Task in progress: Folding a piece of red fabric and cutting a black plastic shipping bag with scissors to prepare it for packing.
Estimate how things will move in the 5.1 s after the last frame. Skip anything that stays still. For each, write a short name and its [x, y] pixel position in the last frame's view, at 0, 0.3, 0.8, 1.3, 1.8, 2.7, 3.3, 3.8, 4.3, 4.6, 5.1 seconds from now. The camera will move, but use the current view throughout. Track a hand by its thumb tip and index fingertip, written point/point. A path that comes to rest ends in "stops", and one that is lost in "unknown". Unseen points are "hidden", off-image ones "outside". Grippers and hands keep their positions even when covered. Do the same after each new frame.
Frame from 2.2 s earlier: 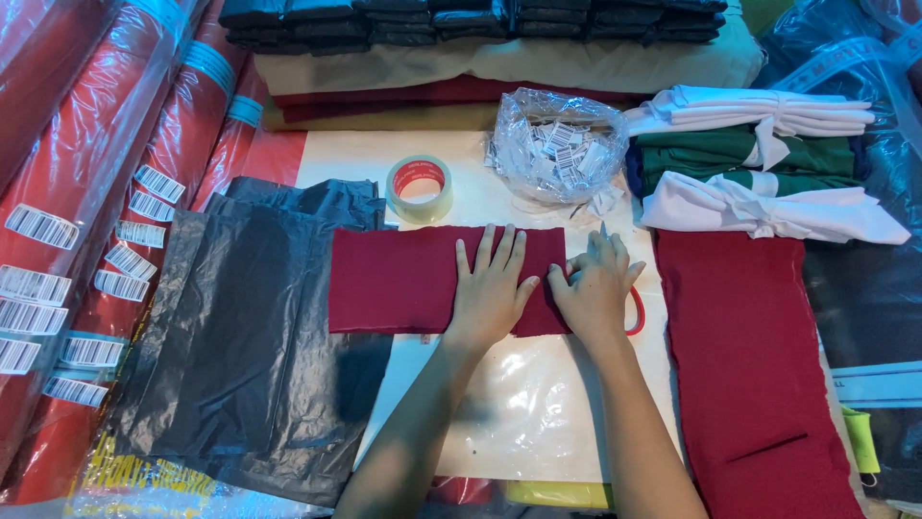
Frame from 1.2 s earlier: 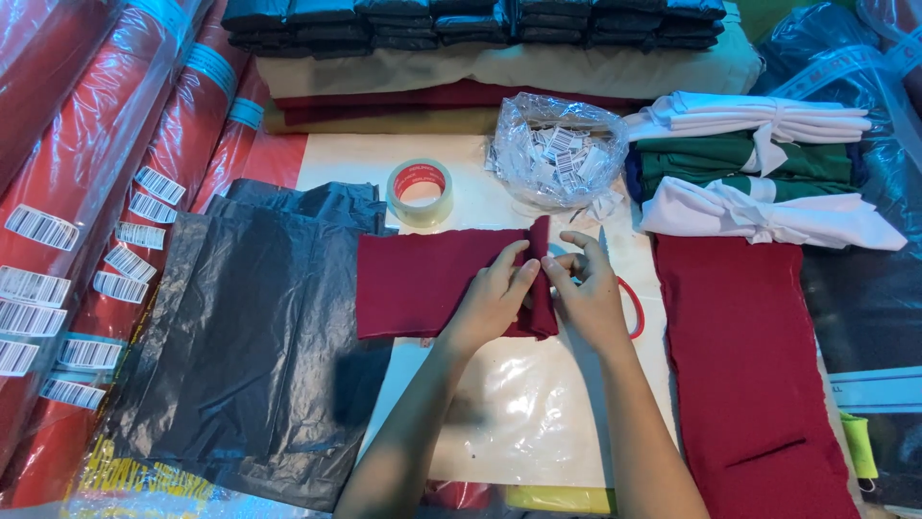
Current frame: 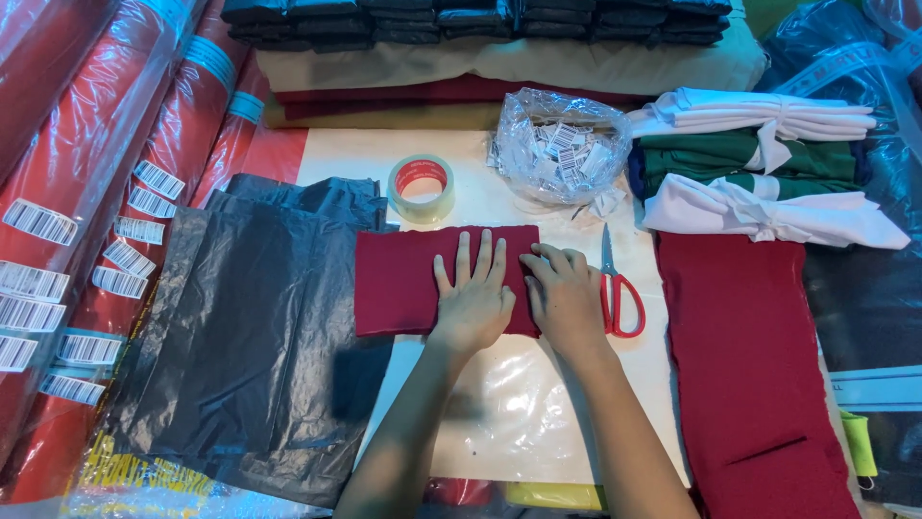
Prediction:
dark red fabric piece: [447, 281] [455, 271] [455, 267] [455, 269] [468, 278] [479, 278] [486, 285] [474, 290] [475, 296] [475, 296] [468, 288]
left hand: [502, 286]/[503, 244] [508, 277]/[516, 239] [512, 269]/[510, 234] [514, 272]/[508, 234] [529, 285]/[529, 248] [538, 288]/[536, 268] [536, 289]/[541, 283] [522, 252]/[515, 257] [484, 284]/[483, 273] [480, 280]/[473, 257] [480, 279]/[475, 231]
right hand: [532, 281]/[524, 262] [536, 265]/[555, 261] [532, 326]/[524, 261] [538, 270]/[555, 253] [550, 275]/[573, 263] [560, 274]/[584, 242] [555, 266]/[588, 233] [527, 267]/[541, 238] [533, 267]/[530, 249] [517, 276]/[520, 256] [516, 284]/[538, 244]

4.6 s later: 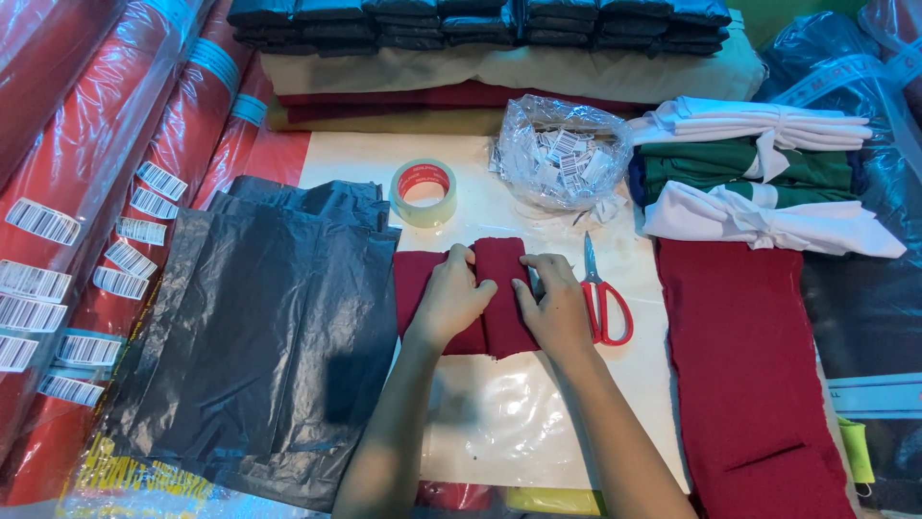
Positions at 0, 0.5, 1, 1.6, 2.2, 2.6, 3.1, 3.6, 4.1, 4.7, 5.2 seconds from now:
dark red fabric piece: [475, 300] [469, 292] [511, 288] [536, 287] [505, 272] [511, 269] [519, 269] [515, 282] [521, 288] [527, 264] [523, 270]
left hand: [481, 284]/[474, 261] [481, 283]/[477, 235] [476, 270]/[447, 239] [516, 254]/[502, 219] [515, 268]/[484, 212] [497, 263]/[492, 221] [517, 255]/[509, 236] [518, 268]/[509, 243] [521, 281]/[514, 248] [528, 284]/[520, 249] [528, 294]/[518, 264]
right hand: [518, 280]/[521, 260] [517, 288]/[538, 249] [548, 276]/[595, 225] [540, 274]/[578, 231] [536, 274]/[520, 249] [525, 272]/[542, 236] [529, 275]/[564, 228] [514, 273]/[527, 267] [532, 270]/[528, 267] [521, 277]/[531, 255] [515, 295]/[537, 275]

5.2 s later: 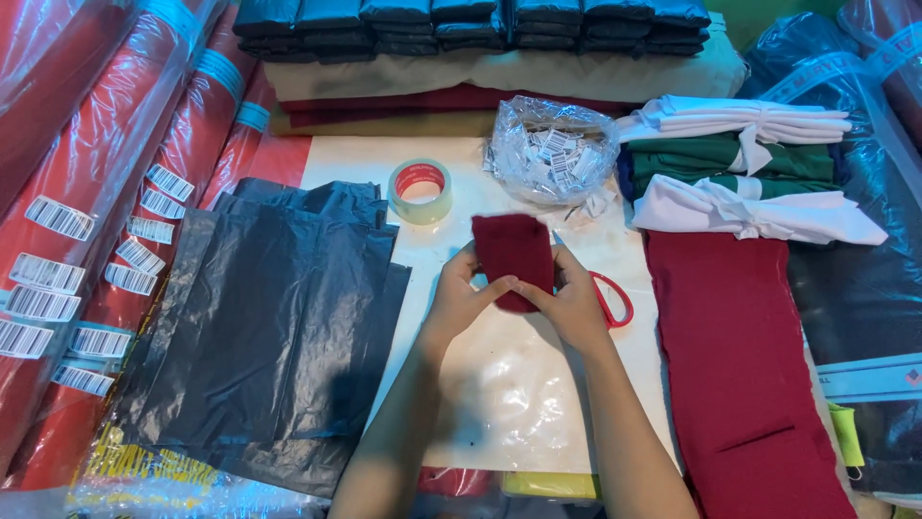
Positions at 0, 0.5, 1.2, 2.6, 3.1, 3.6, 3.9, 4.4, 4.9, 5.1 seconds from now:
dark red fabric piece: [514, 259] [516, 266] [520, 267] [522, 259] [503, 300] [523, 286] [513, 271] [507, 249] [526, 290] [526, 288]
left hand: [520, 283]/[509, 254] [520, 278]/[511, 240] [522, 278]/[508, 259] [520, 273]/[518, 259] [501, 253]/[508, 263] [527, 278]/[527, 266] [512, 263]/[511, 255] [513, 262]/[510, 231] [513, 286]/[530, 265] [528, 296]/[533, 271]
right hand: [507, 284]/[528, 265] [517, 284]/[515, 265] [503, 279]/[509, 265] [521, 261]/[520, 247] [502, 272]/[496, 279] [533, 252]/[526, 249] [508, 275]/[520, 253] [521, 270]/[515, 248] [550, 255]/[542, 250] [547, 254]/[543, 253]

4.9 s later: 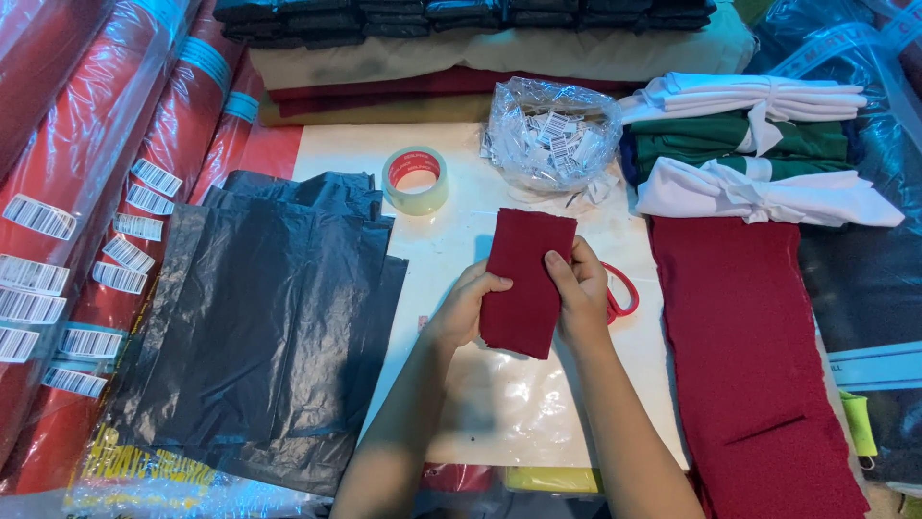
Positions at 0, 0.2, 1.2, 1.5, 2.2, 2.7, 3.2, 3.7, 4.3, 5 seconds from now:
dark red fabric piece: [526, 281] [526, 278] [503, 269] [507, 264] [500, 264] [505, 275] [513, 284] [524, 283] [506, 260] [509, 262]
left hand: [513, 276]/[530, 254] [527, 287]/[532, 260] [495, 244]/[503, 240] [496, 248]/[460, 207] [493, 262]/[487, 226] [498, 264]/[484, 229] [504, 255]/[506, 234] [530, 269]/[529, 262] [470, 238]/[448, 210] [501, 265]/[496, 229]
right hand: [551, 244]/[543, 238] [547, 243]/[543, 242] [511, 268]/[496, 249] [513, 261]/[505, 247] [501, 267]/[509, 237] [515, 265]/[535, 250] [519, 257]/[528, 238] [535, 246]/[538, 238] [509, 264]/[539, 237] [508, 265]/[527, 233]

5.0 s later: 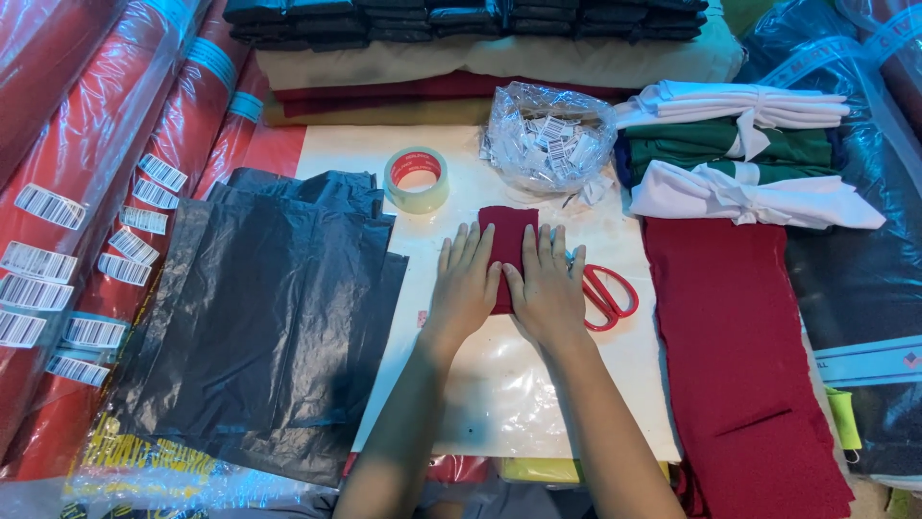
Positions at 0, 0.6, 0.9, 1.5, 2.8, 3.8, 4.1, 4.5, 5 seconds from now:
dark red fabric piece: [507, 259] [495, 257] [487, 257] [499, 249] [477, 259] [660, 227] [703, 280] stops
left hand: [499, 262]/[494, 228] [489, 251]/[476, 219] [487, 252]/[476, 227] [501, 259]/[489, 229] [451, 231]/[465, 223] [477, 241]/[495, 242] [480, 242]/[496, 244] [481, 242]/[496, 244] [426, 243]/[380, 224]
right hand: [506, 263]/[524, 233] [505, 262]/[524, 228] [495, 270]/[520, 250] [511, 261]/[515, 240] [501, 278]/[486, 246] [671, 218]/[671, 218] [725, 268]/[750, 259] [653, 260]/[698, 233] [501, 273]/[509, 253]

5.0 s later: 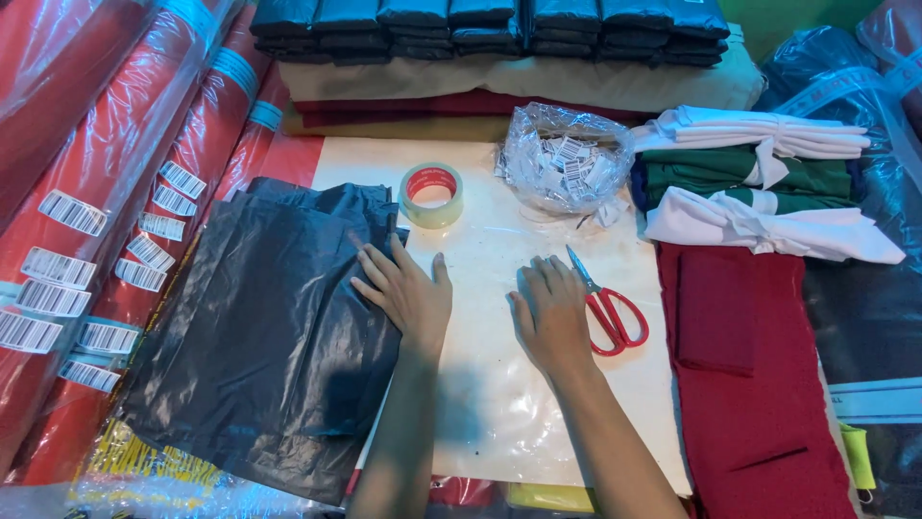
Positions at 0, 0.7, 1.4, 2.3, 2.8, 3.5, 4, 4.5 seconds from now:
black plastic shipping bag: [277, 320] [367, 306] [463, 288] [540, 305] [520, 298] [533, 322] [496, 327] [483, 300]
left hand: [437, 260]/[393, 239] [489, 262]/[498, 261] [536, 286]/[534, 265] [451, 248]/[480, 255] [401, 250]/[415, 242] [428, 262]/[516, 254] [460, 256]/[448, 231] [444, 251]/[419, 235]
right hand: [513, 293]/[521, 273] [534, 290]/[529, 272] [578, 277]/[569, 265] [606, 275]/[646, 245] [614, 270]/[625, 263] [590, 270]/[588, 280] [593, 272]/[590, 262] [498, 418]/[486, 333]

